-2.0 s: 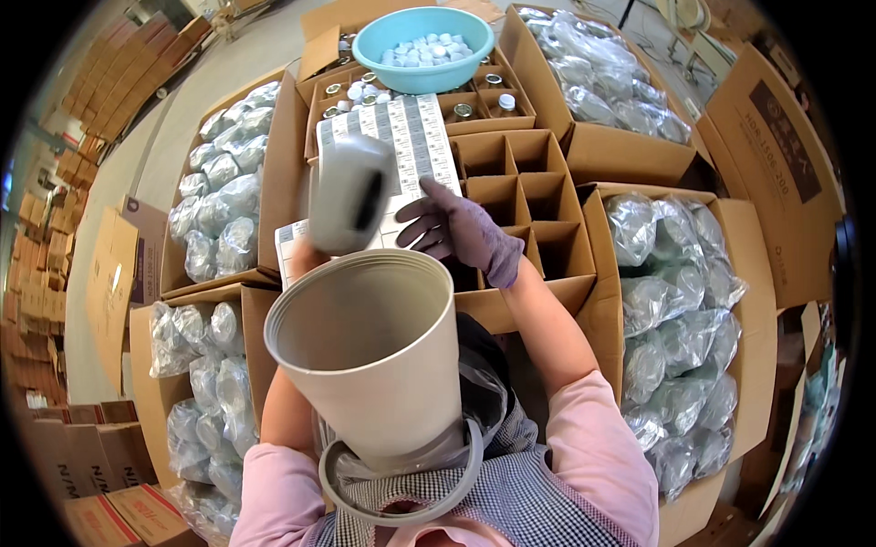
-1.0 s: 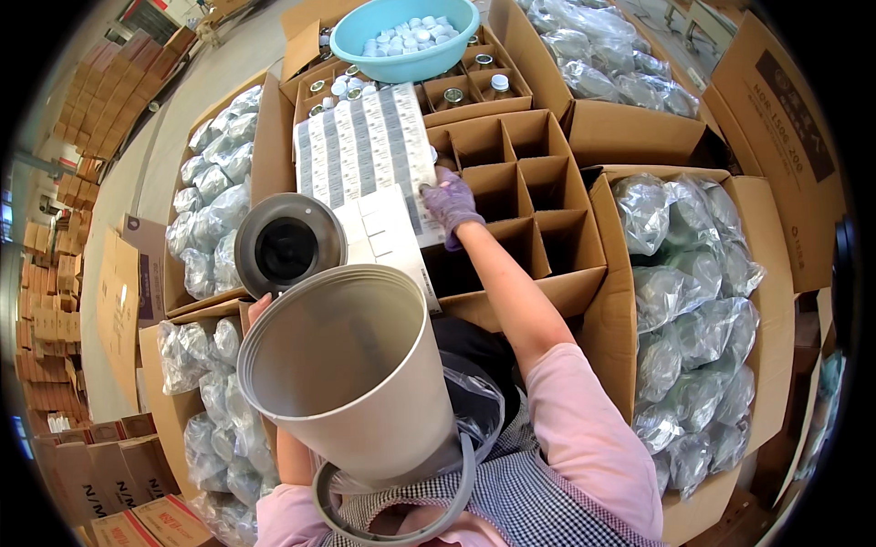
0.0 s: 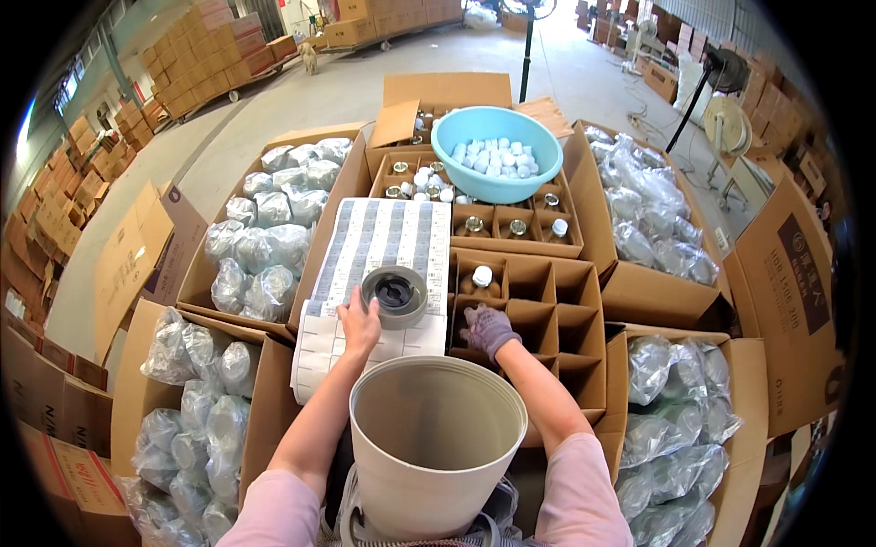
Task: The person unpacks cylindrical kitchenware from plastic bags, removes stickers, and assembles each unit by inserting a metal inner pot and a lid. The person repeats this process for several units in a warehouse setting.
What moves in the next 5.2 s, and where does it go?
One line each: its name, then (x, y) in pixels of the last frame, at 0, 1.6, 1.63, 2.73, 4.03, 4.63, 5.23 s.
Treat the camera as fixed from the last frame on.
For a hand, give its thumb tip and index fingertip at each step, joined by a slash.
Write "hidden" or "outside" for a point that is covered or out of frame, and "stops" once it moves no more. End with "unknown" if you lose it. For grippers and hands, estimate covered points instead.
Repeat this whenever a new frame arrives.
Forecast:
beige thermos shell with handle: (435, 444) (435, 444) (435, 444) (435, 444) (435, 444) (435, 444) (425, 471)
round gray screw-on lid: (394, 295) (366, 316) (366, 316) (367, 288) (405, 290) (379, 316) (439, 403)
shiny silver inner liner: (476, 328) (422, 414) (418, 407) (426, 436) (421, 429) (421, 429) hidden
left hand: (379, 300)/(359, 285) (355, 336)/(426, 310) (360, 321)/(420, 306) (340, 314)/(353, 293) (408, 415)/(364, 280) (323, 360)/(352, 312) (409, 447)/(431, 384)
right hand: (464, 332)/(473, 317) (455, 426)/(428, 371) (451, 423)/(426, 372) (433, 460)/(405, 414) (394, 355)/(442, 215) (534, 264)/(502, 303) (505, 318)/(439, 346)

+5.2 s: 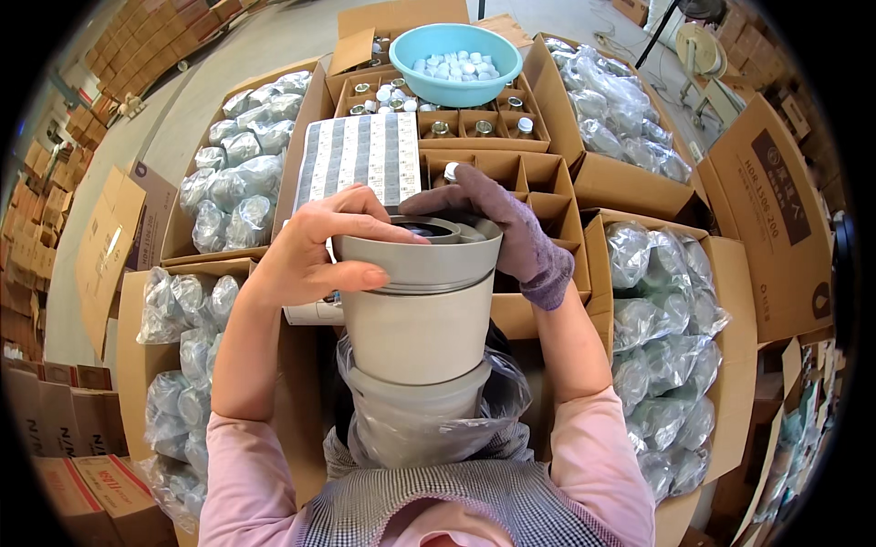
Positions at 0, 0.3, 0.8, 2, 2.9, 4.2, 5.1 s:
beige thermos shell with handle: (418, 335) (421, 347) (420, 352) (416, 373) (431, 326) (432, 492) (434, 468)
round gray screw-on lid: (419, 249) (431, 257) (432, 261) (421, 285) (407, 256) outside (458, 520)
clear plastic bag: (431, 417) (431, 417) (431, 417) (431, 417) (431, 417) (418, 486) (383, 461)
left hand: (394, 290)/(408, 235) (427, 280)/(436, 242) (424, 286)/(435, 245) (383, 308)/(405, 268) (391, 240)/(407, 217) (464, 366)/(487, 372) (412, 365)/(433, 359)
right hand: (470, 167)/(413, 209) (451, 200)/(408, 209) (434, 240)/(405, 216) (466, 219)/(409, 231) (457, 313)/(390, 233) outside (498, 485)/(460, 453)

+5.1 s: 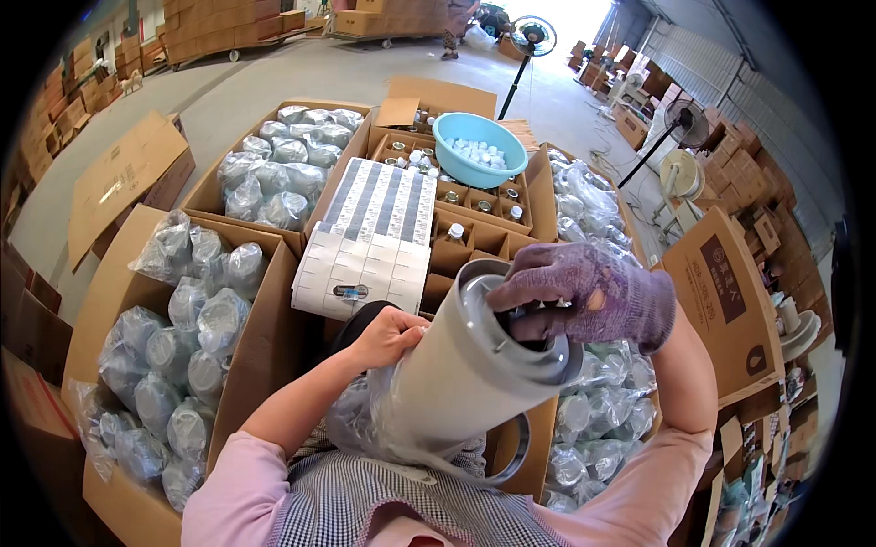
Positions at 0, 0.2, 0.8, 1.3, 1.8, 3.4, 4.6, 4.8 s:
beige thermos shell with handle: (452, 383) (454, 381) (449, 366) (463, 372) (458, 375) (460, 344) (536, 360) (480, 304)
round gray screw-on lid: (516, 325) (510, 328) (502, 296) (522, 305) (498, 311) (497, 273) hidden hidden
clear plastic bag: (376, 417) (372, 416) (368, 418) (384, 413) (378, 410) (394, 396) (549, 364) (494, 325)
left hand: (426, 330)/(439, 333) (422, 334)/(434, 339) (411, 334)/(419, 330) (417, 346)/(427, 331) (405, 341)/(416, 334) (393, 305)/(397, 303) (431, 391)/(444, 388) (397, 353)/(402, 319)
right hand: (526, 330)/(507, 305) (525, 356)/(497, 321) (509, 291)/(511, 270) (526, 305)/(518, 286) (490, 325)/(516, 306) (540, 273)/(515, 264) (671, 342)/(686, 315) (635, 341)/(638, 311)

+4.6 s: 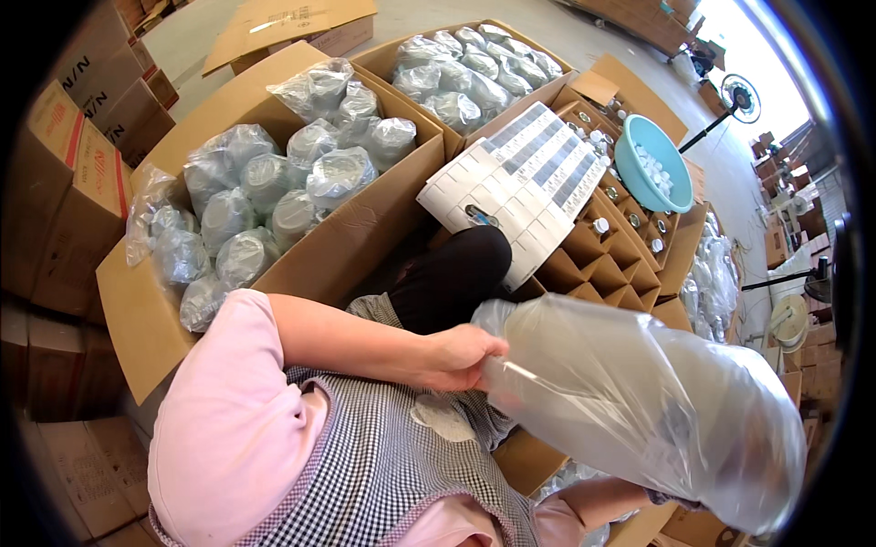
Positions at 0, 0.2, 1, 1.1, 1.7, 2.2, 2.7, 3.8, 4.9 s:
beige thermos shell with handle: (616, 390) (607, 303) (483, 196) (476, 202) (401, 257) (401, 251) (400, 274) (379, 273) (529, 281)
clear plastic bag: (643, 403) (625, 331) (487, 210) (483, 216) (413, 265) (412, 259) (406, 278) (389, 277) (530, 257)
left hand: (510, 354)/(521, 359) (506, 298)/(528, 269) (422, 241)/(419, 188) (416, 249)/(417, 199) (335, 289)/(354, 252) (343, 267)/(358, 238) (335, 227)/(351, 209) (335, 228)/(350, 208) (467, 280)/(520, 190)
right hand: (717, 458)/(740, 445) (695, 434)/(712, 409) (539, 294)/(526, 271) (530, 290)/(516, 268) (542, 298)/(531, 278) (543, 304)/(533, 284) (535, 317)/(526, 297) (519, 333)/(518, 316) (613, 252)/(612, 200)

